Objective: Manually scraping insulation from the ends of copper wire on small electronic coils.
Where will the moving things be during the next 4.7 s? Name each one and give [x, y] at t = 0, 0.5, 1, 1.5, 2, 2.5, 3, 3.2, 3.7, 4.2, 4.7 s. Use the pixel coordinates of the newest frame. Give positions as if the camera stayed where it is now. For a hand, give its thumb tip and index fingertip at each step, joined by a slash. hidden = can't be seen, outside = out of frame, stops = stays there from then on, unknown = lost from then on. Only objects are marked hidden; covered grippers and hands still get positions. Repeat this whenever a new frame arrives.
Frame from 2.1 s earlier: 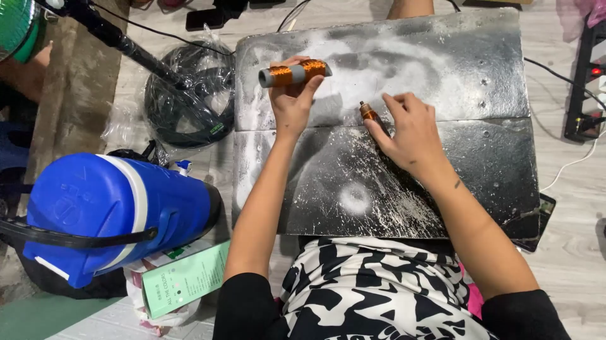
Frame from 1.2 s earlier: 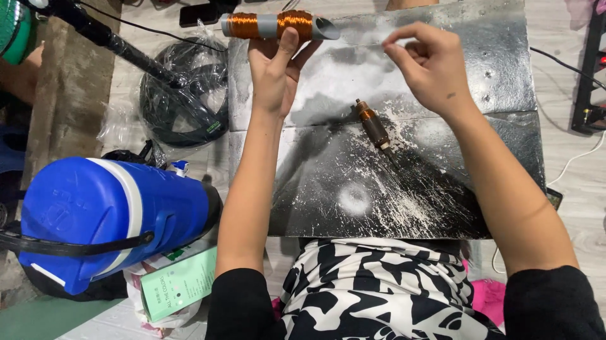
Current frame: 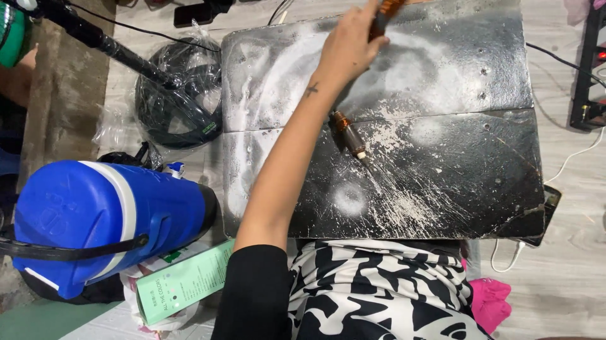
gray pipe spool wound with copper wire: [386, 11] [405, 46] [390, 42] stops
small motor armature with metal shaft: [351, 139] [351, 139] [351, 139] [355, 140] [335, 112] [294, 138] [274, 146] [309, 139] [327, 101] [326, 102] [340, 103]
left hand: [386, 36]/[379, 9] [403, 61]/[407, 33] [389, 84]/[392, 52] [350, 148]/[366, 126] [352, 130]/[351, 117] [323, 155]/[309, 145] [300, 161]/[285, 154] [330, 155]/[318, 148] [349, 119]/[342, 114] [322, 95]/[338, 83] [338, 100]/[346, 82]

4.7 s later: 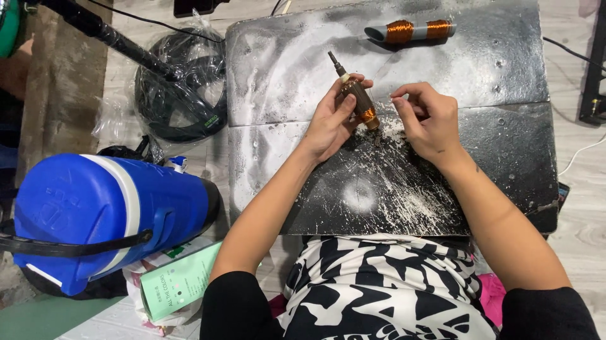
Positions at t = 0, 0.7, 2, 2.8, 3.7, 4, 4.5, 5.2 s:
small motor armature with metal shaft: [356, 96] [368, 100] [367, 100] [366, 104] [371, 100] [374, 102] [369, 108] [358, 106]
left hand: [354, 93]/[362, 74] [364, 99]/[374, 88] [363, 94]/[378, 86] [358, 94]/[378, 85] [363, 112]/[374, 79] [369, 117]/[376, 81] [366, 104]/[376, 84] [371, 108]/[368, 85]
right hand: [396, 94]/[392, 96] [383, 108]/[386, 103] [380, 110]/[380, 103] [376, 114]/[366, 107] [382, 113]/[386, 96] [383, 117]/[387, 95] [376, 120]/[381, 96] [396, 97]/[394, 95]

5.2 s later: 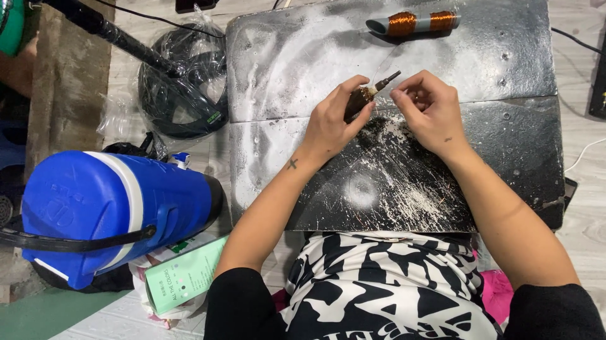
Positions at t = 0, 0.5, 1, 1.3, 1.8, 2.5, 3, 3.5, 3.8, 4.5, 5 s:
small motor armature with metal shaft: [358, 101] [359, 102] [356, 107] [357, 122] [360, 130] [358, 139] [353, 118] [351, 140] [354, 137] [351, 140] [347, 120]
left hand: [371, 103]/[367, 79] [374, 102]/[378, 86] [371, 107]/[375, 86] [371, 124]/[382, 108] [374, 135]/[381, 121] [369, 140]/[380, 132] [366, 117]/[371, 108] [364, 139]/[375, 134] [366, 136]/[371, 134] [363, 140]/[374, 134] [361, 121]/[365, 115]
right hand: [396, 92]/[394, 89] [394, 91]/[394, 93] [389, 101]/[390, 102] [395, 106]/[395, 103] [400, 98]/[398, 101] [395, 106]/[392, 104] [387, 118]/[385, 118] [388, 109]/[382, 108] [387, 107]/[386, 108] [385, 113]/[381, 112] [381, 123]/[381, 123]

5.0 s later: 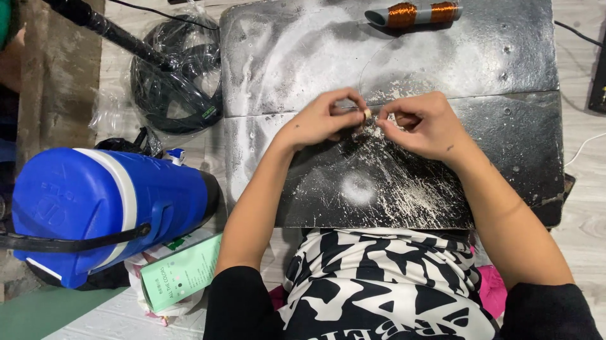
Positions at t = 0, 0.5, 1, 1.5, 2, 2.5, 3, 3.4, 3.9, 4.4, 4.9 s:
small motor armature with metal shaft: [347, 117] [351, 140] [353, 142] [350, 131] [346, 121] [356, 144] [342, 115] [344, 115] [351, 145] [338, 108] [348, 133]
left hand: [361, 118]/[366, 112] [365, 140]/[371, 128] [364, 141]/[376, 136] [362, 130]/[368, 128] [358, 118]/[369, 113] [370, 144]/[375, 129] [356, 107]/[359, 99] [355, 108]/[364, 96] [366, 147]/[362, 136] [350, 102]/[345, 96] [361, 135]/[355, 128]
right hand: [382, 120]/[382, 120] [381, 112]/[376, 111] [387, 105]/[388, 104] [384, 108]/[383, 110] [378, 123]/[376, 120] [388, 110]/[388, 110] [386, 121]/[386, 120] [382, 121]/[383, 119] [385, 116]/[381, 115] [381, 122]/[378, 120] [386, 114]/[384, 114]

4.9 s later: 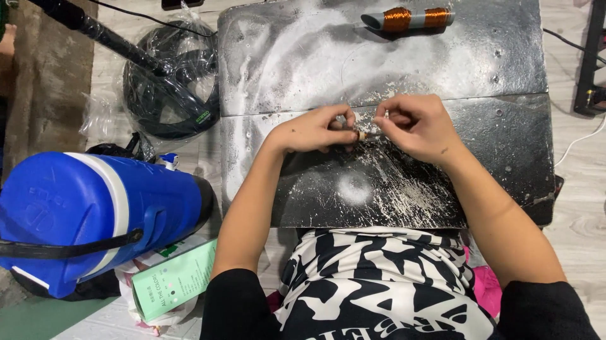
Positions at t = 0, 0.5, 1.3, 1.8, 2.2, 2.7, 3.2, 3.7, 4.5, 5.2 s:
gray pipe spool wound with copper wire: [407, 19] [407, 19] [407, 19] [407, 19] [407, 19] [407, 19] [407, 19] [407, 19] [410, 24] [414, 35]
small motor armature with metal shaft: [343, 135] [336, 129] [338, 130] [336, 119] [339, 141] [334, 109] [343, 148] [333, 116] [334, 104] [335, 106]
left hand: [356, 137]/[349, 131] [350, 127]/[347, 119] [352, 129]/[348, 121] [348, 117]/[344, 111] [352, 140]/[351, 132] [349, 104]/[342, 100] [354, 155]/[350, 147] [342, 110]/[343, 108] [335, 102]/[334, 92] [341, 103]/[338, 95]
right hand: [379, 117]/[377, 116] [374, 121]/[370, 120] [374, 121]/[369, 119] [372, 132]/[373, 132] [374, 117]/[367, 115] [373, 124]/[370, 124] [378, 112]/[375, 110] [371, 131]/[370, 131] [367, 124]/[363, 122] [367, 125]/[367, 123]

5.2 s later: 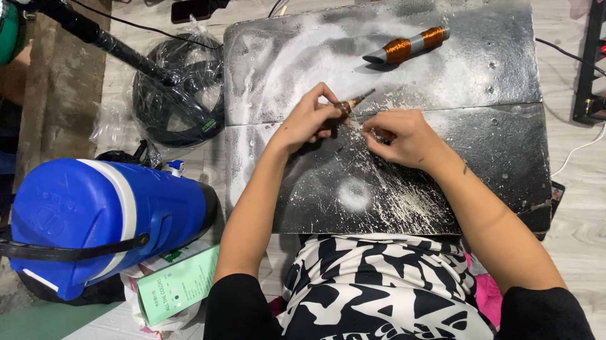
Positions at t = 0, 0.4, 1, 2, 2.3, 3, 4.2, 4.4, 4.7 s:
gray pipe spool wound with copper wire: [407, 48] [411, 55] [405, 79] [394, 95] [392, 95] [413, 95] [441, 140] stops
small motor armature with metal shaft: [334, 113] [339, 151] [334, 126] [339, 142] [343, 145] [341, 148] [338, 139] [335, 122] [333, 111]
left hand: [341, 111]/[337, 103] [343, 152]/[347, 133] [338, 125]/[334, 106] [344, 144]/[342, 131] [350, 151]/[348, 141] [346, 151]/[350, 142] [344, 142]/[345, 135] [339, 122]/[347, 118] [346, 115]/[350, 108]

